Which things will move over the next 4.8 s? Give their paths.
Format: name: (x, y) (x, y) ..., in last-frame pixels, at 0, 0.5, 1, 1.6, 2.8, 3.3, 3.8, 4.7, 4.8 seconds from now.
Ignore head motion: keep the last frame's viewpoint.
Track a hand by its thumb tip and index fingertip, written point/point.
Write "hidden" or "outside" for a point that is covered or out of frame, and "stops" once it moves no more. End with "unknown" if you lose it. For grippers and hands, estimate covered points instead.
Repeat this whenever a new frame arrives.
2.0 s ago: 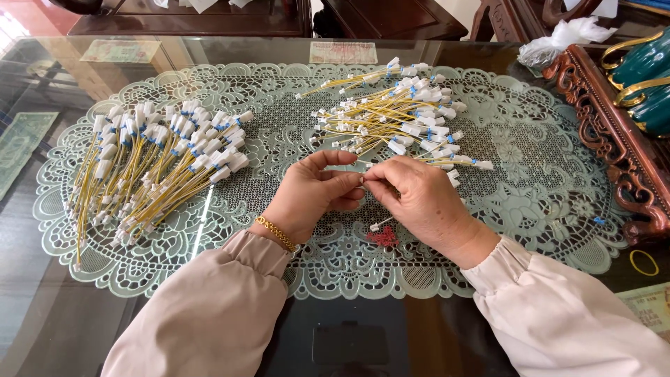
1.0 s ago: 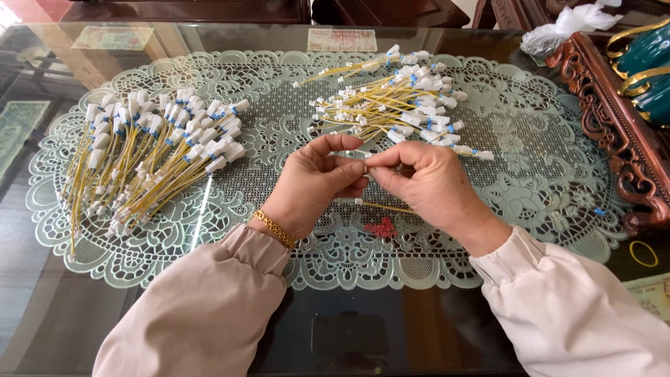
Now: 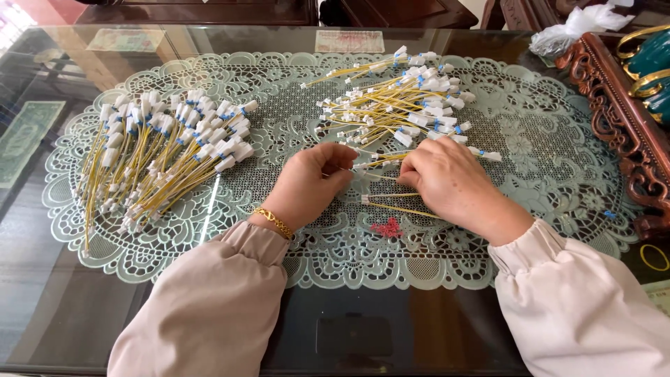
yellow wire harness with white connectors: (394, 179) (412, 188) (428, 192) (417, 177) (412, 176) (417, 177) (416, 178) (405, 174) (408, 174)
left hand: (346, 178)/(354, 160) (362, 183)/(366, 179) (352, 181)/(364, 177) (351, 179)/(363, 168) (371, 173)/(375, 172) (372, 176)/(375, 173) (372, 176)/(376, 175) (373, 166)/(373, 157) (379, 166)/(376, 154)
right hand: (394, 173)/(408, 183) (405, 164)/(417, 178) (417, 159)/(421, 153) (419, 163)/(415, 162) (411, 233)/(409, 231) (402, 235)/(415, 235) (406, 243)/(409, 237) (405, 168)/(402, 168) (405, 162)/(404, 164)

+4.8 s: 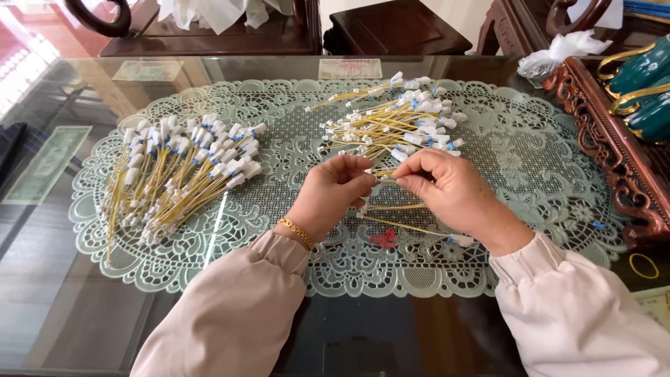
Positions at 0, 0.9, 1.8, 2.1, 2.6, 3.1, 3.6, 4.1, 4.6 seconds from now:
yellow wire harness with white connectors: (403, 186) (403, 198) (396, 202) stops
left hand: (376, 180)/(372, 168) (383, 189)/(377, 175) (381, 189)/(378, 168) (384, 194)/(382, 166) (350, 181)/(355, 166) (351, 183)/(359, 168) (368, 178)/(370, 174) (365, 178)/(370, 178) (366, 182)/(370, 183)
right hand: (398, 175)/(398, 177) (388, 189)/(378, 177) (393, 191)/(387, 188) (391, 193)/(384, 192) (403, 177)/(402, 173) (403, 173)/(405, 167) (398, 169)/(406, 172) (410, 242)/(406, 240) (396, 252)/(400, 249)

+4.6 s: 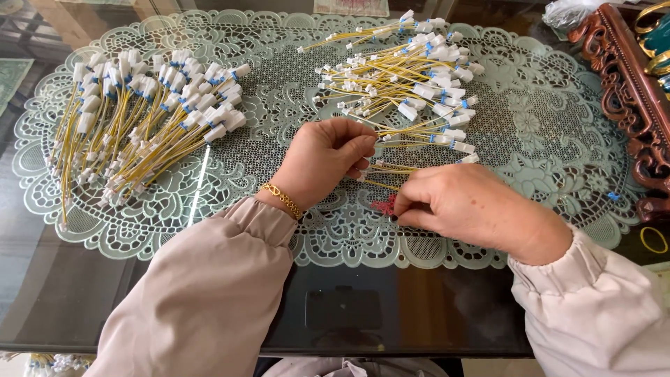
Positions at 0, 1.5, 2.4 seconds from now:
left hand: (371, 142)/(375, 143) (382, 146)/(384, 132) (385, 150)/(391, 128)
right hand: (401, 221)/(404, 218) (404, 143)/(399, 141) (391, 152)/(396, 146)

